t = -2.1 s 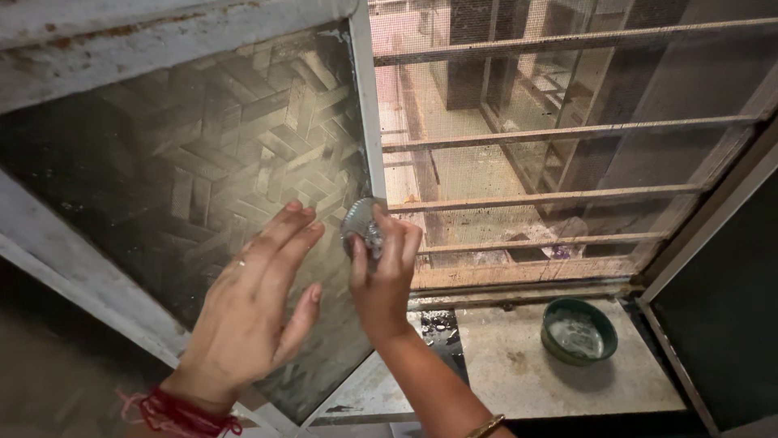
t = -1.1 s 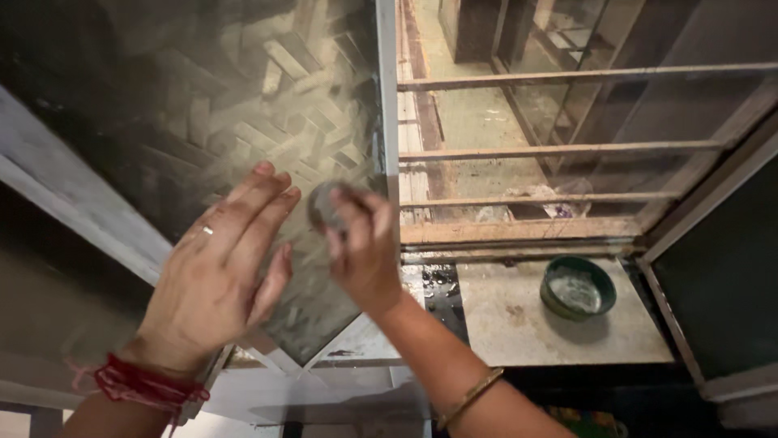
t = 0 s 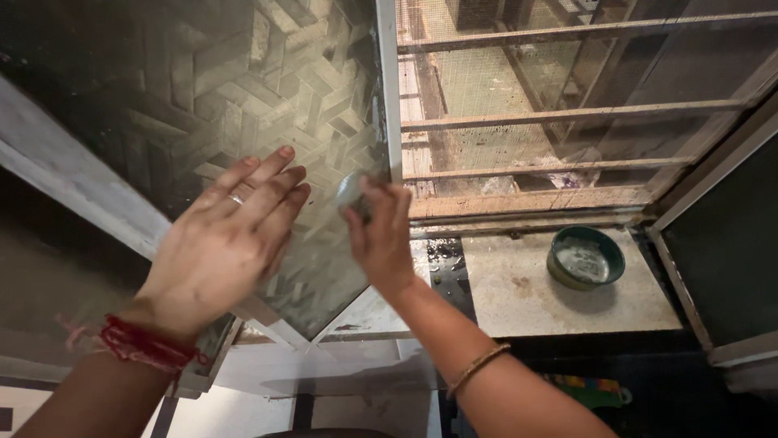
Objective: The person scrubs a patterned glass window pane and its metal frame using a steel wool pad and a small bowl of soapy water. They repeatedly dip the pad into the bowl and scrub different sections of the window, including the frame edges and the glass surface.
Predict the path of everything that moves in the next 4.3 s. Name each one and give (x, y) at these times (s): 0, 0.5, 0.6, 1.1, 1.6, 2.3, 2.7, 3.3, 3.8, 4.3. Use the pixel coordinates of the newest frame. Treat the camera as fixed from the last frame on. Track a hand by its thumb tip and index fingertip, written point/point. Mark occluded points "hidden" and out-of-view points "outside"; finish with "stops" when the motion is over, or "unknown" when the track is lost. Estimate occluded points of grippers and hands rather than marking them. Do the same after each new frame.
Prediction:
steel wool scrubber: (353, 197) (366, 202) (368, 203) (380, 208) (314, 293) (388, 240) (386, 248) (383, 259) stops
patterned glass window pane with metal frame: (249, 119) (257, 136) (262, 140) (281, 151) (278, 154) (276, 156) (283, 154) (285, 164) (302, 164) (297, 168)
left hand: (286, 224)/(299, 189) (317, 234)/(323, 198) (319, 239)/(325, 207) (286, 258)/(329, 206) (290, 275)/(330, 225) (305, 282)/(343, 247) (314, 304)/(333, 274) (314, 303)/(325, 283) (311, 314)/(319, 295) (316, 311)/(328, 287)
right hand: (350, 206)/(367, 180) (288, 277)/(292, 244) (260, 310)/(270, 277) (371, 223)/(387, 197) (303, 295)/(303, 279) (384, 252)/(387, 228) (318, 333)/(321, 306) (383, 272)/(390, 245) (322, 339)/(331, 309) (392, 272)/(400, 250)

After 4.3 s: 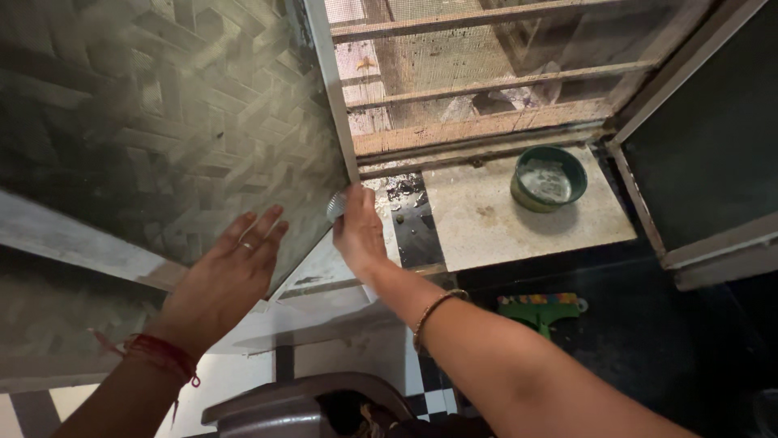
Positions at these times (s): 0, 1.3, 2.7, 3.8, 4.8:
steel wool scrubber: (337, 208) (332, 235) (302, 270) (302, 275) (275, 252)
patterned glass window pane with metal frame: (201, 97) (208, 116) (199, 116) (116, 72) outside
left hand: (254, 269)/(267, 240) (256, 276)/(267, 251) (247, 291)/(258, 257) (202, 278)/(227, 229) outside
right hand: (345, 217)/(350, 192) (323, 243)/(346, 216) (294, 272)/(315, 258) (317, 239)/(301, 248) (289, 216)/(269, 217)

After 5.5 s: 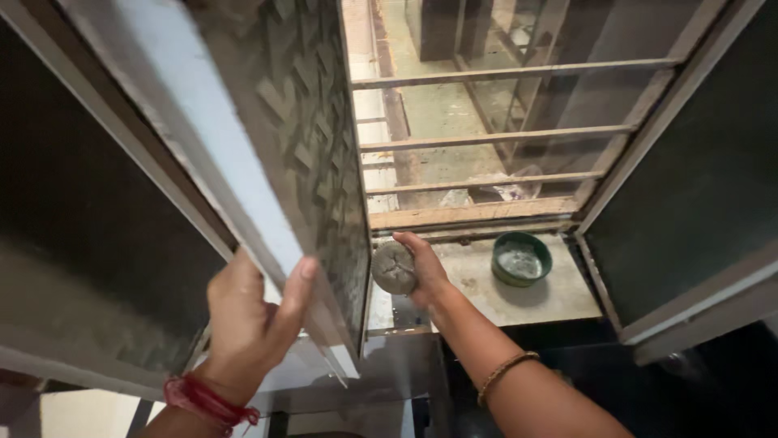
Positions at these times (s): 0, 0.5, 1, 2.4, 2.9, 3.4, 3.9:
steel wool scrubber: (394, 268) (485, 285) (515, 292) (546, 242) (606, 157) (552, 218) hidden
patterned glass window pane with metal frame: (304, 158) (426, 124) (438, 119) (414, 73) (431, 95) (430, 116) (430, 116)
left hand: (308, 260)/(294, 246) (517, 209)/(476, 210) (561, 139)/(517, 152) (550, 105)/(511, 131) (528, 166)/(516, 170) (521, 247)/(512, 230) (511, 267)/(523, 248)
right hand: (398, 234)/(389, 242) (475, 256)/(468, 265) (505, 265)/(506, 277) (524, 215)/(530, 226) (551, 155)/(557, 152) (531, 218)/(541, 210) (512, 257)/(511, 251)

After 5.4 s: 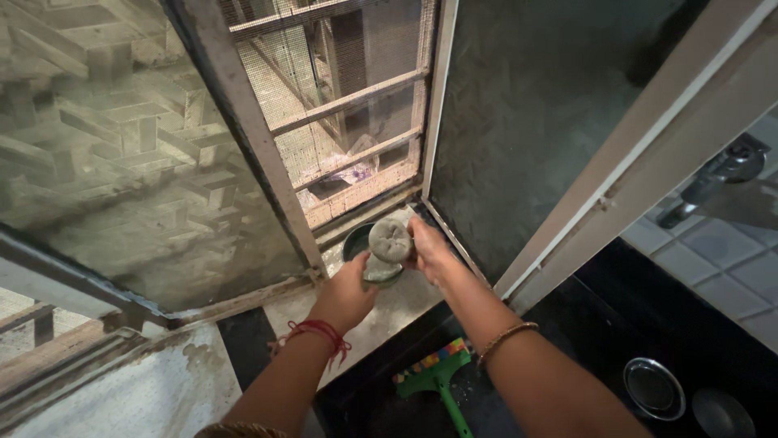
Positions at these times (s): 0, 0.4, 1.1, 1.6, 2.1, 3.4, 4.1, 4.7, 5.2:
steel wool scrubber: (389, 240) (369, 272) (377, 315) (377, 315) (377, 315) (377, 315) (377, 315) hidden hidden
patterned glass window pane with metal frame: (140, 140) (140, 140) (140, 140) (140, 140) (131, 130) outside hidden hidden hidden
green scouring pad: hidden hidden (372, 263) (368, 264) (381, 235) (380, 201) hidden hidden hidden
left hand: (374, 287)/(365, 253) (346, 292)/(346, 288) (350, 294)/(352, 266) (351, 297)/(352, 265) (345, 293)/(343, 268) (293, 280)/(305, 263) unknown
right hand: (409, 221)/(400, 231) (373, 248)/(369, 264) (376, 257)/(381, 247) (374, 269)/(384, 255) (397, 214)/(389, 220) (409, 165)/(371, 170) unknown

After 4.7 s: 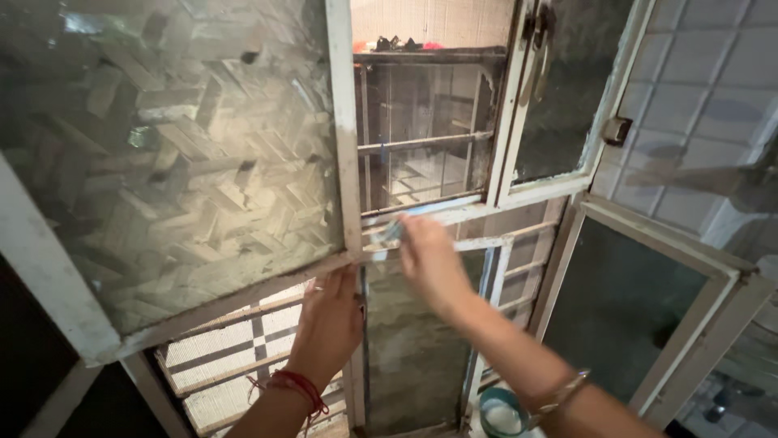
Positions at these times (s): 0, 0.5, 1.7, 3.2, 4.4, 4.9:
patterned glass window pane with metal frame: (416, 338) (400, 348) (397, 341) (402, 338) (398, 338) (394, 330)
green scouring pad: (393, 232) (406, 256) (446, 251) (441, 242) (472, 253) (467, 290)
left hand: (356, 307)/(353, 266) (344, 302)/(352, 255) (351, 306)/(357, 267) (418, 274)/(426, 237) (442, 278)/(447, 241) (419, 308)/(439, 270)
right hand: (407, 245)/(402, 219) (425, 270)/(407, 239) (458, 263)/(449, 241) (454, 249)/(454, 233) (480, 252)/(480, 247) (476, 283)/(472, 281)

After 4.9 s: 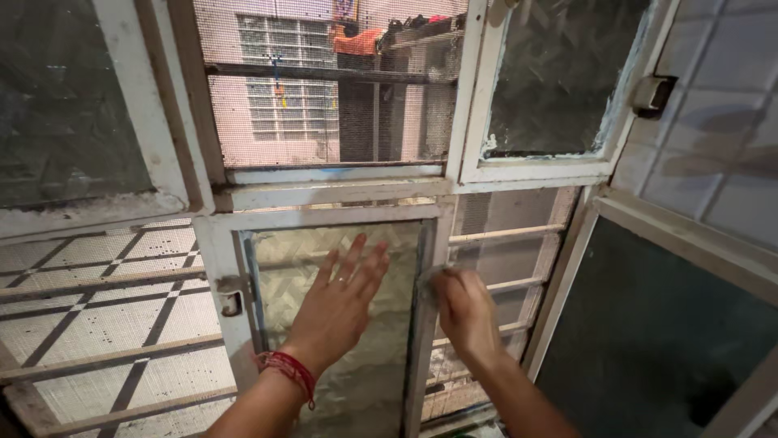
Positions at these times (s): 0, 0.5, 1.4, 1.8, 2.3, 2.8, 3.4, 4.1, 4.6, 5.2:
patterned glass window pane with metal frame: (337, 335) (332, 332) (332, 327) (336, 329) (332, 328) (330, 331) (332, 313) (335, 306) (337, 310) (334, 292)
green scouring pad: (428, 287) (423, 287) (419, 322) (423, 250) (415, 311) (419, 260) (409, 327) (409, 347) (418, 298) (418, 370)
left hand: (356, 306)/(388, 255) (374, 309)/(404, 266) (374, 321)/(399, 282) (372, 315)/(398, 273) (371, 328)/(394, 283) (391, 315)/(401, 276) (387, 357)/(393, 341) (389, 364)/(392, 347) (395, 361)/(405, 326) (399, 392)/(404, 364)
right hand: (442, 278)/(434, 274) (437, 295)/(427, 283) (431, 326)/(424, 314) (428, 255)/(430, 246) (420, 321)/(418, 315) (431, 276)/(424, 261) (416, 334)/(414, 323) (411, 353)/(413, 352) (424, 308)/(422, 302) (417, 378)/(414, 367)

